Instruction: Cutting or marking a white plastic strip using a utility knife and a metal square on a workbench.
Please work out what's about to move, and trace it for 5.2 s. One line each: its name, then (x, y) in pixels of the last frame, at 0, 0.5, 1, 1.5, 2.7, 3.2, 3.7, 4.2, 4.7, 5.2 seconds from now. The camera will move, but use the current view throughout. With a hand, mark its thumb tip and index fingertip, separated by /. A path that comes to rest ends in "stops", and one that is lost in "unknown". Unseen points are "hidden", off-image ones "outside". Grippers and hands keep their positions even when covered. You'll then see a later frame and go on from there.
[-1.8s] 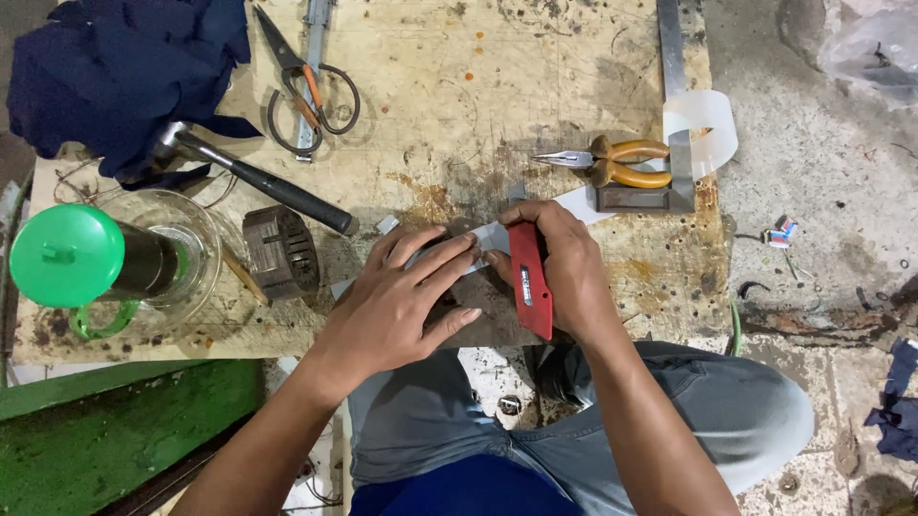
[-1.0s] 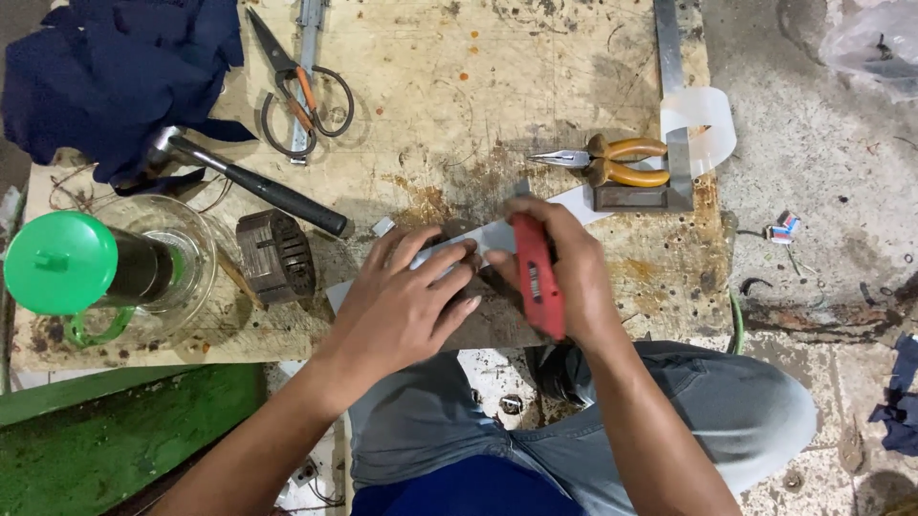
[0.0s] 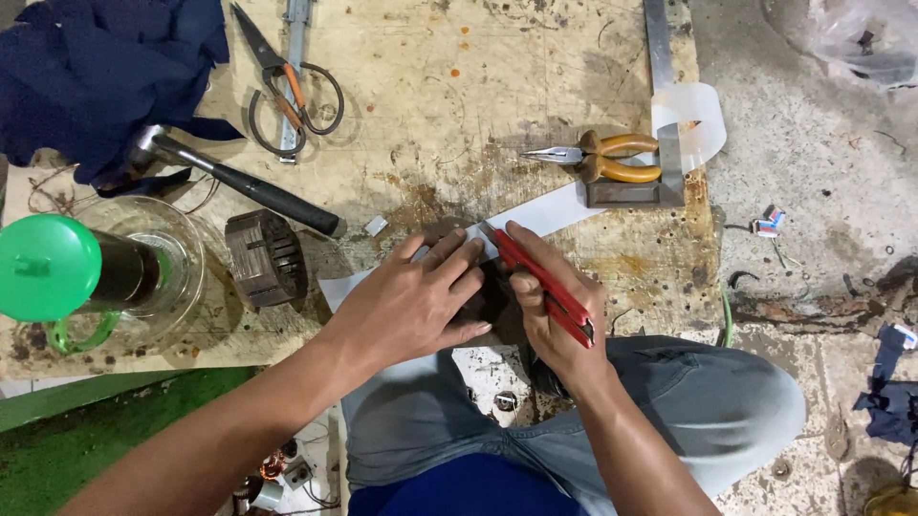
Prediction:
red utility knife: (542, 281) (531, 296) (576, 357) (531, 217) (532, 215) (533, 214) (532, 214) (535, 215) (609, 262) (565, 274)
long white plastic strip: (516, 222) (513, 224) (508, 229) (499, 232) (506, 231) (505, 230) (504, 232) (501, 230) (515, 226) (527, 218)
left hand: (488, 332)/(477, 273) (485, 325)/(476, 269) (483, 324)/(474, 272) (482, 309)/(479, 219) (502, 319)/(491, 237) (502, 316)/(486, 240) (498, 311)/(483, 242) (494, 309)/(487, 259) (496, 309)/(492, 261) (511, 316)/(490, 267)
right hand: (519, 284)/(516, 236) (494, 287)/(488, 243) (550, 328)/(530, 283) (502, 254)/(544, 215) (505, 245)/(534, 197) (503, 249)/(534, 200) (504, 246)/(534, 198) (516, 242)/(540, 195) (613, 249)/(582, 214) (542, 265)/(542, 231)

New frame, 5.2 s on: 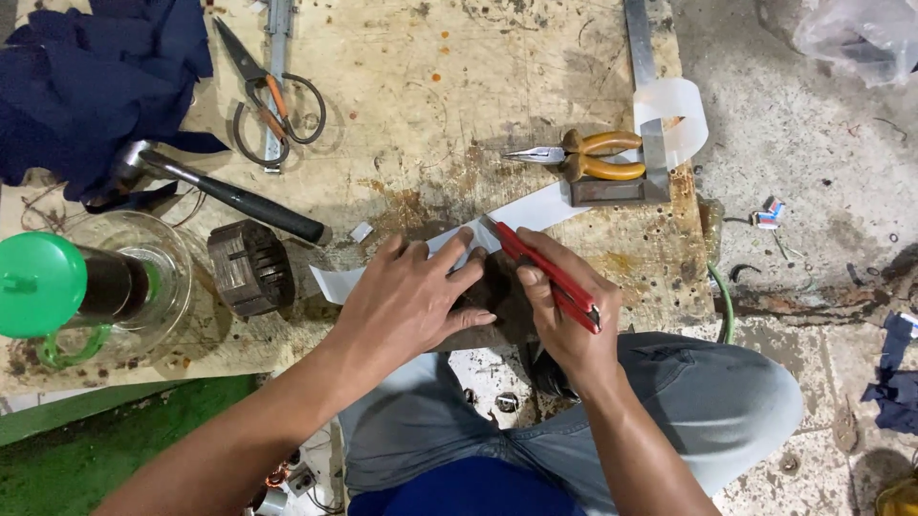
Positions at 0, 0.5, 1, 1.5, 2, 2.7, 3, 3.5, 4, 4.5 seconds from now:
red utility knife: (545, 274) (551, 308) (605, 303) (547, 194) (567, 192) (528, 193) (505, 194) (527, 209) (525, 212) (522, 217)
long white plastic strip: (509, 219) (509, 220) (501, 224) (499, 225) (499, 226) (481, 239) (482, 230) (501, 222) (498, 221) (494, 225)
small pale template piece: (483, 236) (480, 237) (497, 237) (513, 236) (530, 235) (518, 242) (511, 234) hidden hidden hidden
left hand: (496, 317)/(475, 269) (493, 316)/(468, 268) (483, 316)/(478, 242) (510, 340)/(484, 268) (500, 347)/(471, 247) (501, 327)/(445, 259) (505, 315)/(491, 254) (497, 313)/(490, 225) (498, 303)/(482, 240) (498, 309)/(480, 248)
right hand: (522, 265)/(522, 232) (515, 300)/(517, 261) (564, 268)/(563, 256) (515, 234)/(554, 195) (541, 227)/(563, 194) (523, 229)/(539, 188) (518, 222)/(515, 183) (506, 245)/(521, 206) (501, 242)/(520, 202) (498, 246)/(519, 209)

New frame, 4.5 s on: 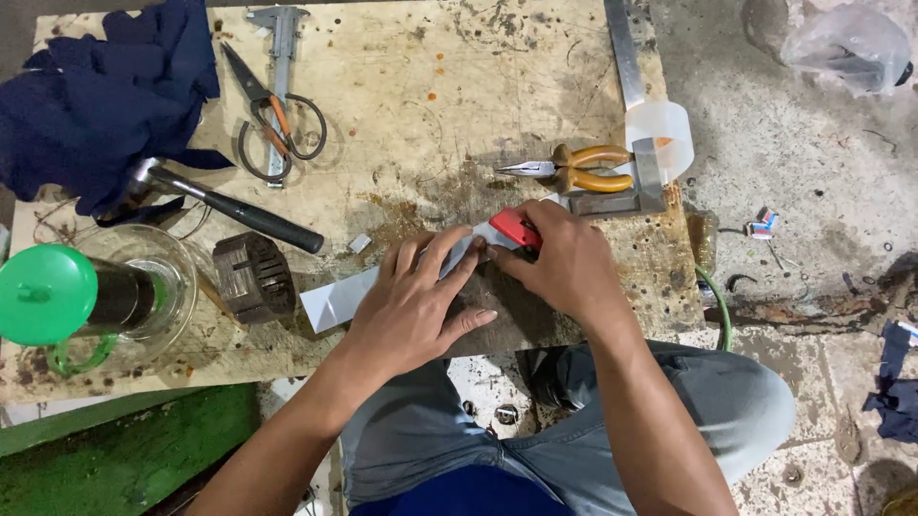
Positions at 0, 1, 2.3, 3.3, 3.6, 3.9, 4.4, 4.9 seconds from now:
red utility knife: (515, 228) (514, 232) (552, 278) (620, 353) (518, 266) (522, 240) (518, 257) (544, 236)
long white plastic strip: (488, 235) (487, 236) (525, 222) (515, 232) (484, 252) stops
left hand: (492, 316)/(474, 258) (493, 316)/(476, 256) (498, 307)/(483, 267) (486, 317)/(487, 263) (468, 358)/(458, 277) (476, 364)/(457, 269) (491, 360)/(462, 259) (486, 372)/(441, 272)
right hand: (492, 255)/(512, 220) (496, 255)/(513, 224) (545, 269)/(534, 253) (594, 333)/(569, 302) (492, 275)/(514, 246) (493, 269)/(518, 229) (509, 272)/(495, 239) (524, 253)/(541, 226)

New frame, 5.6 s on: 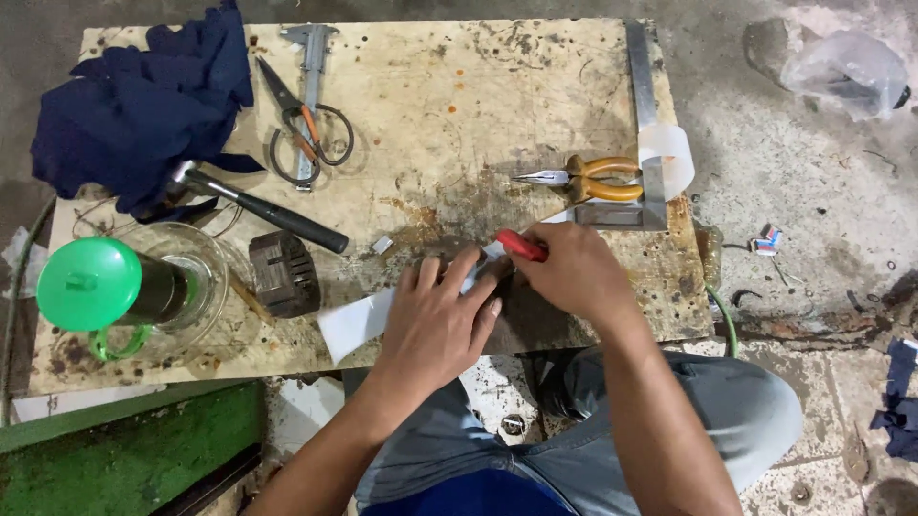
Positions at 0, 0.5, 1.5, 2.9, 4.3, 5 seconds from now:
red utility knife: (522, 245) (533, 246) (528, 255) (527, 254) (539, 251) (572, 288)
long white plastic strip: (489, 255) (493, 256) (490, 258) (489, 255) (499, 253) (535, 239)
left hand: (497, 304)/(492, 283) (490, 306)/(497, 267) (489, 298)/(502, 262) (487, 302)/(498, 263) (491, 308)/(499, 279) (499, 312)/(502, 285)
right hand: (518, 264)/(520, 249) (518, 266)/(510, 234) (519, 273)/(508, 244) (517, 275)/(508, 243) (528, 263)/(521, 232) (562, 287)/(558, 261)

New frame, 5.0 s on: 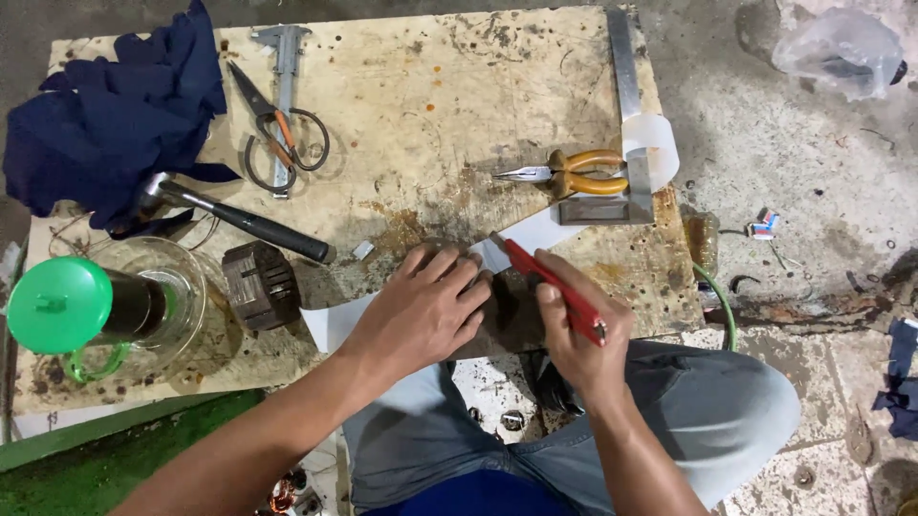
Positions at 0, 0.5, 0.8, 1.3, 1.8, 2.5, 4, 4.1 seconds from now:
red utility knife: (554, 288) (540, 298) (539, 303) (565, 343) (527, 263) (528, 260) (544, 227) (544, 230)
long white plastic strip: (516, 238) (513, 238) (515, 238) (513, 246) (494, 263) (506, 263) (495, 267) (493, 271)
left hand: (483, 314)/(485, 286) (487, 318)/(484, 288) (506, 366)/(480, 292) (499, 360)/(489, 282) (465, 292)/(477, 281) (477, 280)/(504, 262) (478, 302)/(484, 278) (479, 307)/(487, 286)
right hand: (543, 288)/(539, 261) (525, 299)/(522, 274) (522, 301)/(516, 274) (555, 348)/(552, 312) (518, 286)/(503, 259) (497, 288)/(508, 245) (495, 265)/(518, 208) (495, 263)/(520, 210)

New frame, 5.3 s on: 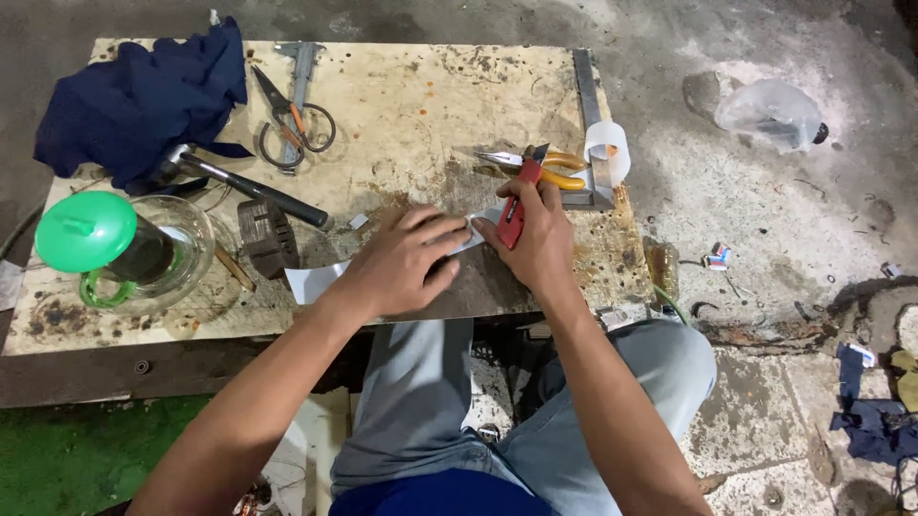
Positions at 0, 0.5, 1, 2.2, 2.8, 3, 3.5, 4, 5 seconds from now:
red utility knife: (518, 201) (519, 201) (522, 199) (517, 202) (518, 201) (518, 201) (517, 201) (559, 195) (522, 247)
long white plastic strip: (480, 225) (470, 224) (481, 214) (484, 211) (482, 211) (482, 210) (484, 209) (495, 212) (507, 207)
left hand: (457, 267)/(469, 236) (475, 312)/(462, 250) (476, 276)/(470, 227) (464, 268)/(469, 220) (466, 270)/(474, 239) (467, 269)/(475, 239) (469, 268)/(477, 225) (483, 280)/(467, 249) (487, 296)/(462, 257)
right hand: (477, 225)/(502, 193) (479, 221)/(501, 193) (490, 209)/(507, 191) (479, 226)/(500, 195) (478, 223)/(500, 193) (479, 222)/(501, 192) (479, 225)/(498, 194) (544, 193)/(543, 158) (511, 240)/(499, 213)

